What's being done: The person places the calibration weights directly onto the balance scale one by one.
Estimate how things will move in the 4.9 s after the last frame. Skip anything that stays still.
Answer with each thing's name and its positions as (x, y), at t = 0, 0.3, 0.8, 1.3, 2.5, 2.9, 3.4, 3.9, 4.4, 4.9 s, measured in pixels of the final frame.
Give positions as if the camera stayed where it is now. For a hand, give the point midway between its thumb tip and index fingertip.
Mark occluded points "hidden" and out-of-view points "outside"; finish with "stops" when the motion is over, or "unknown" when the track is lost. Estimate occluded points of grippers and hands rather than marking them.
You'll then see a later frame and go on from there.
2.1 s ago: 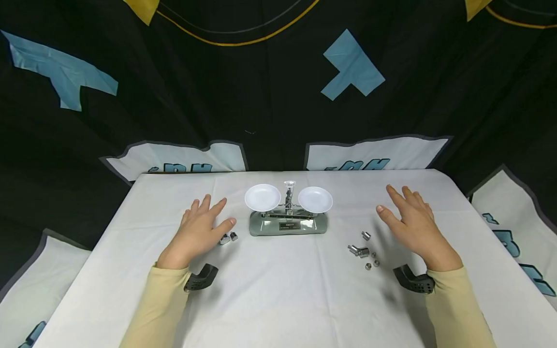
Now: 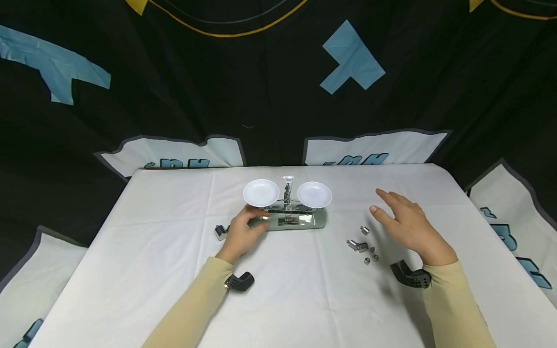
medium steel calibration weight: (365, 230) (365, 230) (365, 230) (365, 230) (364, 230) (364, 229) (364, 228) (364, 214) (362, 202) (342, 186)

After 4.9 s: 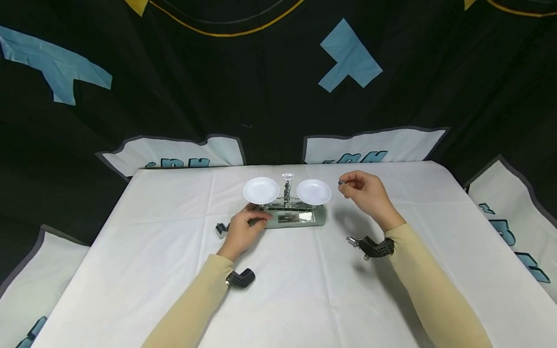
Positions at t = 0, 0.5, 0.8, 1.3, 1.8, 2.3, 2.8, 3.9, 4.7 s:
medium steel calibration weight: (341, 183) (321, 178) (312, 179) (305, 184) (303, 187) stops
right hand: (333, 184) (314, 179) (305, 181) (298, 185) (295, 189) (295, 190) (294, 192) (296, 190) (298, 188)

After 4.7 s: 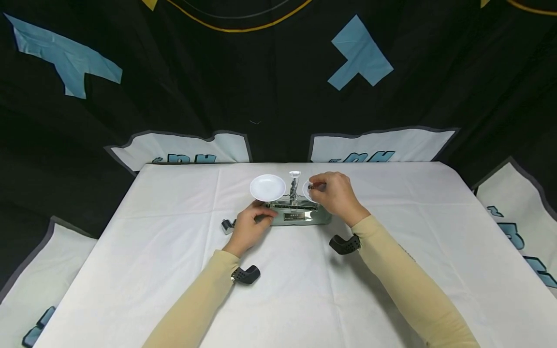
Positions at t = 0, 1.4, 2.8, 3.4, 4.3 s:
large steel calibration weight: hidden (369, 243) (368, 241) (367, 241) (369, 223)
right hand: (304, 186) (367, 223) (357, 244) (357, 244) (359, 225)

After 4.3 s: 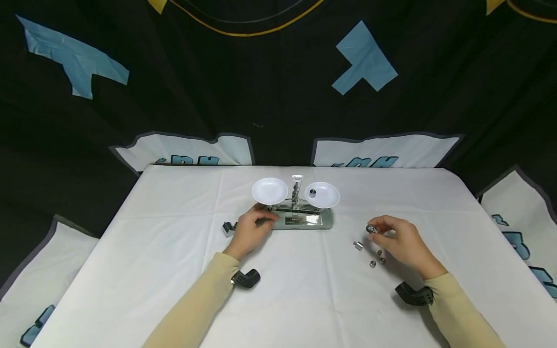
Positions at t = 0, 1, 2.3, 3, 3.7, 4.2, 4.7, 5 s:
large steel calibration weight: (371, 229) (364, 200) (332, 184) (322, 187) stops
right hand: (361, 230) (352, 201) (324, 186) (315, 188) (311, 189) (311, 189) (312, 187) (329, 180)

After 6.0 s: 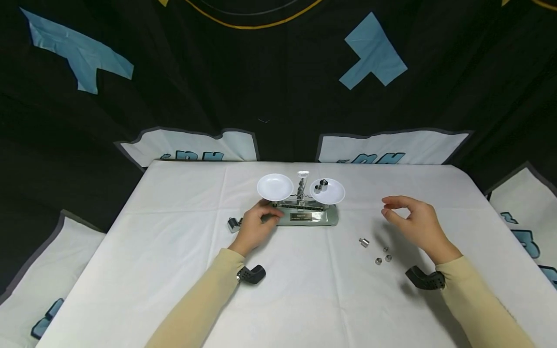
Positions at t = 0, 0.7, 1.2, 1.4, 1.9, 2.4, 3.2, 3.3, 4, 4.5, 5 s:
medium steel calibration weight: (365, 242) (365, 242) (365, 242) (365, 242) (365, 242) (363, 241) (362, 240) (362, 240) (367, 232) (368, 228) (369, 220)
right hand: (376, 205) (365, 219) (363, 226) (360, 229) (355, 238) (354, 242) (352, 242) (353, 241) (357, 233) (358, 229) (359, 220)

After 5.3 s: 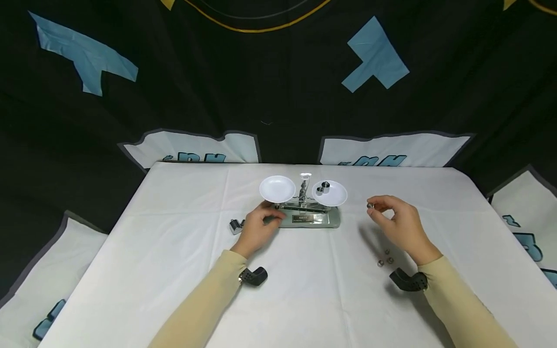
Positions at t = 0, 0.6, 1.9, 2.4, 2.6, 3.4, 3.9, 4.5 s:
medium steel calibration weight: (371, 206) (348, 185) (332, 187) stops
right hand: (361, 206) (340, 184) (323, 186) (323, 186) (324, 186) (342, 183) (384, 199) (402, 227)

